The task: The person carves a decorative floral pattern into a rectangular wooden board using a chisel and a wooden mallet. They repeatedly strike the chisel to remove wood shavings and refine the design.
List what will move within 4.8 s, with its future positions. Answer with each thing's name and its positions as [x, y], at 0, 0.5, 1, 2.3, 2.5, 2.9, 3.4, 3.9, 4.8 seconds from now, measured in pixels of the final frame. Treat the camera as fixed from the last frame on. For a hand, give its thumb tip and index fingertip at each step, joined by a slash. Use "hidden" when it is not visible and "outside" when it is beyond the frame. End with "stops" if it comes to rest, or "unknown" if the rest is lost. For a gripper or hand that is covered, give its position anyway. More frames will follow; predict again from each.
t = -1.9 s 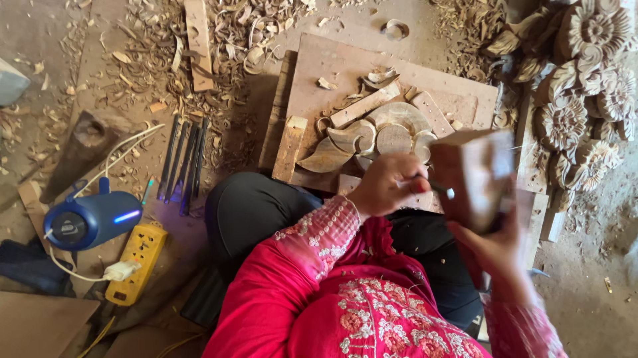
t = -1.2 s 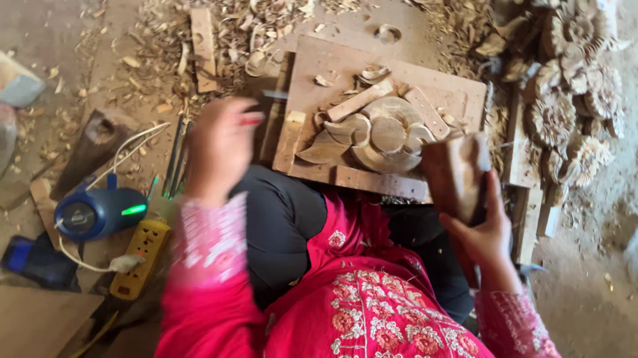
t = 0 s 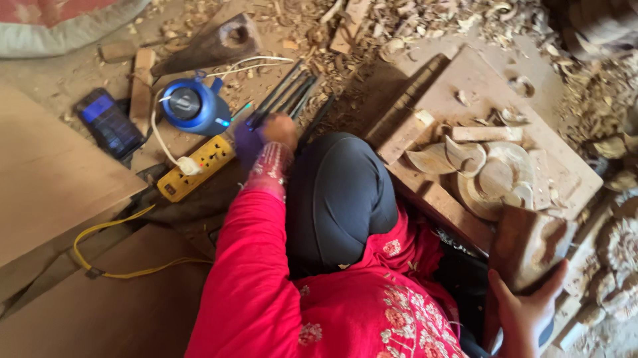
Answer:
wooden mallet: [528, 251] [533, 250] [526, 254] [532, 252] outside outside outside [593, 257] [555, 280]
dark steel gouge chisel: [284, 107] [279, 64] [482, 105] [542, 140] [546, 142] [537, 149] [526, 143] [466, 118] [449, 127]
left hand: [286, 125]/[283, 117] [285, 102]/[271, 108] [484, 112]/[498, 106] [527, 163]/[522, 151] [526, 165]/[528, 153] [520, 168]/[523, 156] [509, 164]/[513, 150] [481, 142]/[475, 136] [471, 146]/[466, 138]
right hand: [493, 273]/[568, 264] [496, 272]/[572, 265] [491, 275]/[564, 268] [501, 279]/[578, 271] [588, 270]/outside outside outside [552, 284]/[633, 275] [522, 300]/[578, 298]

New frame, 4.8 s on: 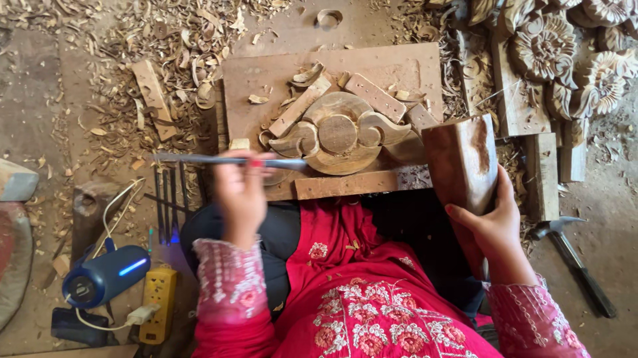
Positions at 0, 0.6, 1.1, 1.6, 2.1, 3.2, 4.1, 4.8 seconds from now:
wooden mallet: [463, 167] [424, 166] [412, 165] [418, 161] [422, 165] [419, 167] [420, 169] [425, 167]
dark steel gouge chisel: [229, 160] [89, 199] [115, 242] [119, 275] [141, 226] [179, 216] stops
wide-bladed steel chisel: [173, 202] [173, 202] [173, 202] [173, 202] [173, 202] [176, 212] [113, 214] [334, 156]
left hand: [255, 158]/[251, 153] [134, 188]/[130, 189] [144, 248]/[148, 248] [164, 240]/[156, 234] [185, 205]/[180, 206] [204, 206]/[200, 210] [144, 201]/[133, 199] [367, 154]/[361, 140]
right hand: [449, 209]/[497, 164] [421, 211]/[464, 159] [402, 206]/[446, 160] [405, 203]/[451, 167] [410, 205]/[454, 169] [407, 207]/[452, 169] [408, 211]/[458, 169] [411, 213]/[458, 162]

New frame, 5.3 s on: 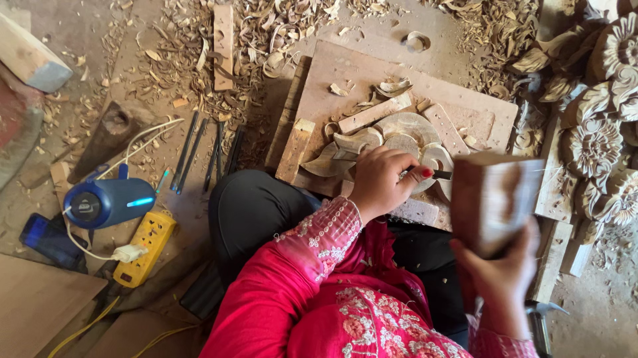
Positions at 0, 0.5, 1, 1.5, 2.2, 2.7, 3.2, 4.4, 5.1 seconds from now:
wooden mallet: [493, 204] [561, 196] [522, 144] [558, 98] [442, 74] [521, 37] [421, 68] [515, 25] [519, 62]
wide-bladed steel chisel: [409, 171] [395, 159] [392, 142] [380, 126] [358, 119] [345, 115] [343, 123] [339, 115] [356, 121]
left hand: [432, 173]/[413, 174] [430, 162]/[411, 169] [430, 134]/[417, 139] [409, 109]/[404, 123] [385, 94]/[387, 100] [369, 97]/[372, 99] [366, 95]/[370, 96] [363, 99]/[367, 102] [383, 103]/[383, 112]
right hand: [453, 241]/[520, 210] [494, 227]/[584, 218] [480, 190]/[556, 156] [506, 133]/[603, 101] [475, 97]/[492, 65] [480, 80]/[549, 10] [456, 99]/[475, 43] [466, 96]/[477, 76] [481, 122]/[537, 69]

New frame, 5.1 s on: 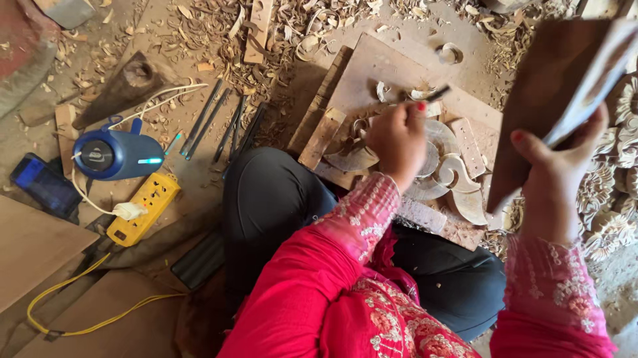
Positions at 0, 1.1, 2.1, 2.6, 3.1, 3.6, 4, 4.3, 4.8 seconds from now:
wooden mallet: [563, 89] [518, 139] [471, 192] [471, 195] [471, 192] [507, 150] [427, 18] [419, 25] [483, 63]
wide-bladed steel chisel: [407, 111] [413, 134] [430, 189] [344, 89] [344, 89] [355, 107] [371, 105] [371, 105] [360, 104]
left hand: [421, 103]/[417, 112] [418, 126]/[413, 136] [451, 200]/[442, 196] [352, 88]/[348, 85] [353, 86]/[349, 83] [358, 108]/[357, 105] [376, 108]/[373, 103] [377, 104]/[373, 100] [356, 77]/[358, 86]
right hand: [512, 141]/[577, 99] [481, 173]/[553, 146] [450, 230]/[506, 199] [446, 229]/[505, 201] [446, 227]/[508, 201] [463, 197]/[523, 164] [476, 55]/[505, 15] [471, 62]/[475, 4] [461, 135]/[542, 61]

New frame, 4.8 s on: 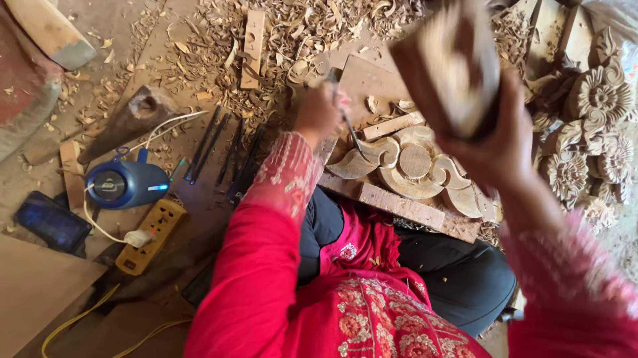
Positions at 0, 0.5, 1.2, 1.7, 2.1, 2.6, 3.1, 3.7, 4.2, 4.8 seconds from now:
wooden mallet: [451, 70] [456, 205] [545, 209] [488, 160] [540, 116] [549, 145] [540, 82] [519, 63] [511, 57] [464, 56]
wide-bladed steel chisel: [345, 115] [401, 187] [402, 173] [400, 158] [402, 140] [407, 148] [396, 123] [407, 124] [383, 104] [378, 109]
left hand: [338, 91]/[341, 100] [437, 212]/[429, 203] [434, 183]/[408, 186] [432, 148]/[419, 160] [426, 130]/[416, 143] [449, 141]/[430, 153] [418, 105]/[412, 125] [435, 112]/[425, 121] [391, 84]/[392, 101] [387, 88]/[387, 100]
right hand: [440, 135]/[500, 64] [439, 243]/[486, 209] [491, 259]/[561, 212] [487, 229]/[556, 158] [483, 185]/[523, 131] [540, 192]/[571, 152] [503, 136]/[556, 97] [486, 132]/[559, 82] [475, 106]/[542, 58] [443, 117]/[488, 49]

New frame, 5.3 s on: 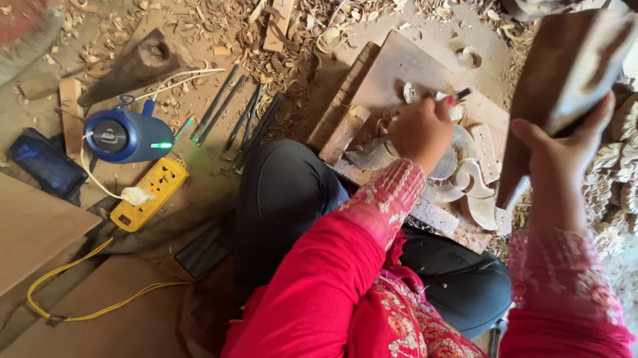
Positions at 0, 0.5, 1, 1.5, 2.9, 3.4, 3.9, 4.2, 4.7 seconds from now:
wooden mallet: [568, 80] [501, 103] [566, 134] [516, 170] [494, 182] [530, 87] [527, 24] [494, 33] [543, 73]
wide-bladed steel chisel: [424, 118] [422, 118] [422, 132] [413, 153] [382, 89] [391, 101] [397, 103] [374, 101] [372, 95]
left hand: [449, 99]/[440, 117] [441, 102]/[434, 117] [450, 119]/[437, 129] [450, 159]/[435, 161] [393, 101]/[389, 99] [399, 106]/[398, 104] [400, 111]/[400, 109] [380, 105]/[377, 102] [385, 103]/[377, 99]
right hand: [516, 132]/[597, 87] [501, 152]/[560, 102] [503, 167]/[577, 142] [475, 208]/[546, 188] [468, 220]/[531, 189] [485, 152]/[591, 99] [493, 59]/outside [493, 87]/outside [517, 135]/[627, 69]

